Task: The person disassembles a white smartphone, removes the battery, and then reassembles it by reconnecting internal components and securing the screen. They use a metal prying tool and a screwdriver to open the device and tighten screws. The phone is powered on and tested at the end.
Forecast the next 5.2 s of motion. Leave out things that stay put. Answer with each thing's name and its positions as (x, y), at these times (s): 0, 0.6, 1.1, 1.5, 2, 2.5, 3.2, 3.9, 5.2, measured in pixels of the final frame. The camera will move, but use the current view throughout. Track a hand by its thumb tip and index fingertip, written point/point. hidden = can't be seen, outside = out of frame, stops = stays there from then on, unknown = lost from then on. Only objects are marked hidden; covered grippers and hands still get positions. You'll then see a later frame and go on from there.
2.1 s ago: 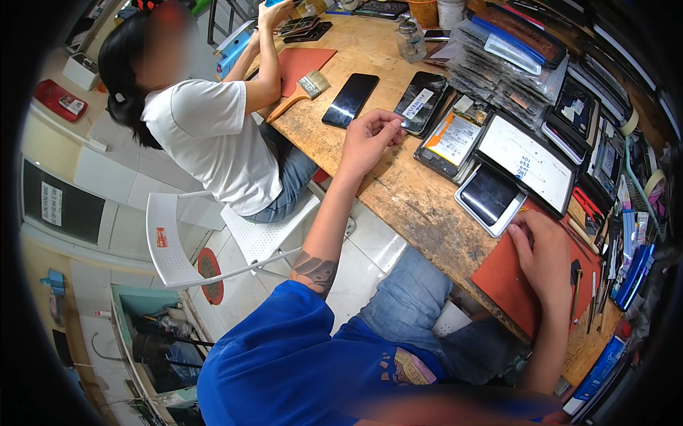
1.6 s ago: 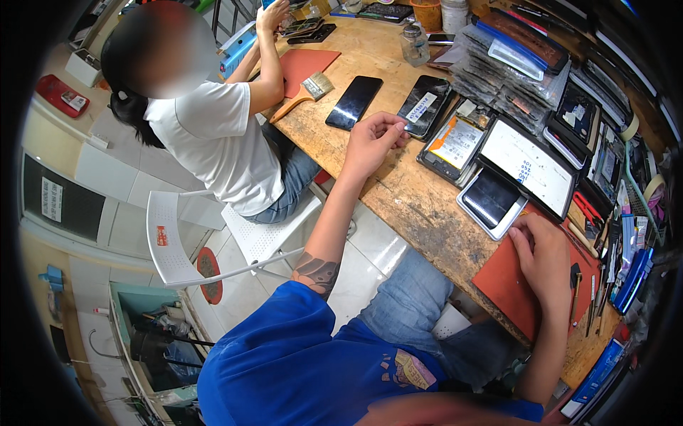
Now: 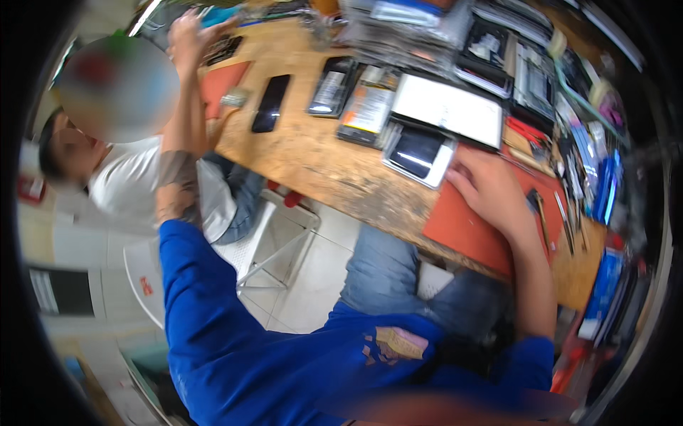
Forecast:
white smartphone: (219, 16) (219, 39) (431, 210) (474, 185) (468, 195) hidden hidden (486, 232) (515, 218)
gray precision screwdriver: (570, 208) (570, 208) (570, 208) (570, 208) (574, 215) (544, 114) (511, 93) (474, 114) (569, 230)
left hand: (218, 20)/(203, 6) (207, 38)/(207, 24) (415, 216)/(418, 195) (460, 172)/(459, 155) (482, 202)/(490, 178) (488, 208)/(509, 188) (483, 220)/(501, 191) (496, 234)/(510, 202) (531, 221)/(531, 202)
right hand: (453, 178)/(457, 172) (440, 175)/(449, 166) (468, 216)/(474, 211) (568, 204)/(568, 204) (581, 215)/(583, 223) (546, 108)/(554, 96) (518, 81)/(527, 74) (483, 115)/(466, 106) (551, 214)/(552, 200)

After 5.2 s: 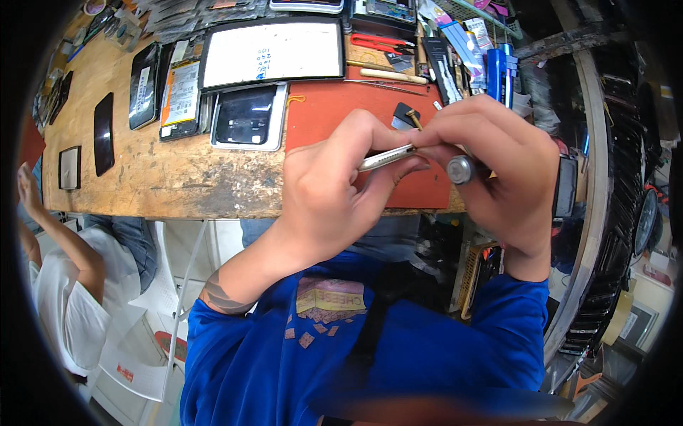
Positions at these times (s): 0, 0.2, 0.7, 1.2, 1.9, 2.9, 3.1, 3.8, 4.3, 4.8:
white smartphone: (384, 160) (384, 162) (371, 144) (346, 144) (340, 153) (334, 140) (334, 138) (332, 136) (334, 129) (351, 130)
gray precision screwdriver: (460, 169) (458, 194) (465, 132) (495, 79) (473, 106) (428, 15) (396, 46) (386, 39) (421, 9) (419, 56)
left hand: (405, 158)/(397, 139) (406, 158)/(398, 143) (392, 150)/(383, 127) (371, 144)/(375, 123) (363, 152)/(368, 134) (360, 141)/(360, 120) (356, 133)/(357, 113) (355, 128)/(355, 109) (359, 123)/(360, 106) (379, 130)/(375, 111)
right hand: (429, 147)/(426, 132) (433, 154)/(430, 139) (420, 138)/(414, 94) (587, 71)/outside (577, 110)/(516, 29) (469, 78)/outside (456, 71)/outside (426, 65)/outside (416, 65)/outside (410, 41)/outside

